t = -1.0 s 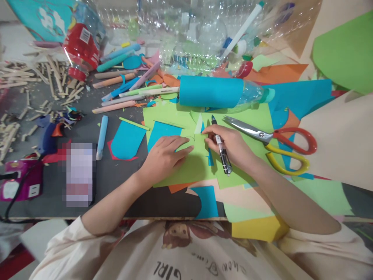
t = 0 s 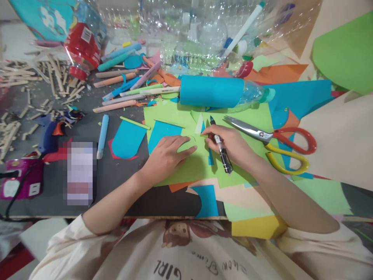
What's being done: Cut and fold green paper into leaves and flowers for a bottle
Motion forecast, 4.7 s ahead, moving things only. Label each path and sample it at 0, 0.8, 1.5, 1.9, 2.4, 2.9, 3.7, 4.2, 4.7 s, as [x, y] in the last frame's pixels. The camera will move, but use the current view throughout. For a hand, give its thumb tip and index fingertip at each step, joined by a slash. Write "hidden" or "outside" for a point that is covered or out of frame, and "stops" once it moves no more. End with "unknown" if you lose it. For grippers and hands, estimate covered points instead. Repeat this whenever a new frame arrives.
black pen: [221, 146] [220, 146] [234, 147] [234, 148] [235, 146] [236, 147] [232, 150] [238, 145] [242, 145]
left hand: [184, 153]/[194, 149] [190, 160]/[198, 153] [201, 171]/[199, 152] [201, 171]/[199, 151] [200, 171]/[199, 152] stops
right hand: [205, 140]/[205, 144] [205, 141]/[205, 143] [200, 143]/[205, 144] [203, 144]/[207, 149] [206, 140]/[208, 145] [207, 139]/[209, 144] [205, 142]/[207, 148] [209, 138]/[214, 144] [212, 137]/[217, 144]

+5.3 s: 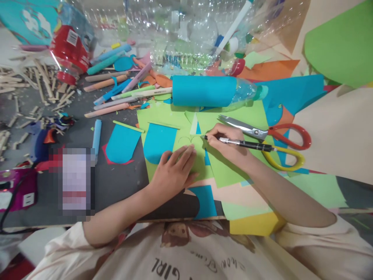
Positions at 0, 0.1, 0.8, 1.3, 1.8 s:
black pen: [238, 143] [239, 142] [243, 138] [247, 134] [225, 150]
right hand: [208, 137]/[211, 144] [209, 138]/[214, 144] [210, 137]/[215, 143] [212, 137]/[218, 144] [202, 139]/[194, 137]

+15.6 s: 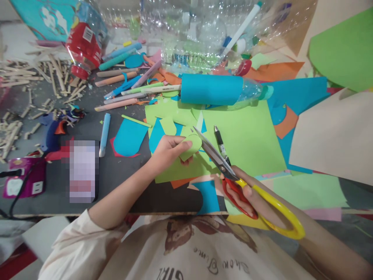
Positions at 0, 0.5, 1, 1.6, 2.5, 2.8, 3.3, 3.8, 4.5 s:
black pen: [221, 148] [221, 148] [221, 148] [221, 148] [221, 148] [221, 148] [225, 150] [244, 129] [244, 129]
red and yellow scissors: hidden hidden [239, 179] [240, 181] [263, 164] [269, 137] [271, 131] stops
small folded green paper piece: [191, 145] [188, 142] [185, 140] [184, 139] [167, 124] [160, 116] [182, 122] [195, 132] [200, 131]
left hand: [200, 142]/[192, 157] [199, 139]/[189, 154] [195, 138]/[186, 151] [190, 137]/[184, 148] [169, 116]/[166, 131] [162, 111]/[156, 125] [179, 125]/[171, 126] [192, 139]/[184, 126] [199, 143]/[188, 139]

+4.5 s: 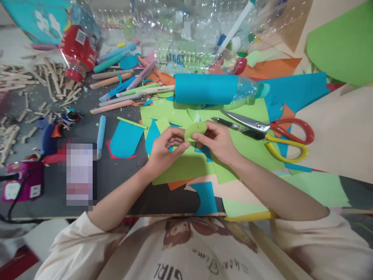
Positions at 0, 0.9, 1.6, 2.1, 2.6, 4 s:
blue hot glue gun: [51, 133] [51, 133] [51, 133] [47, 129] [68, 87] [165, 124]
left hand: [194, 144]/[184, 140] [186, 141]/[189, 140] [115, 106]/[111, 98] [66, 133]/[50, 139] [120, 122]/[88, 91] [161, 136]/[151, 122]
right hand: [189, 136]/[197, 138] [201, 127]/[201, 120] [195, 139]/[198, 132] [194, 140]/[197, 131] [195, 137]/[195, 124] [194, 138]/[193, 119]

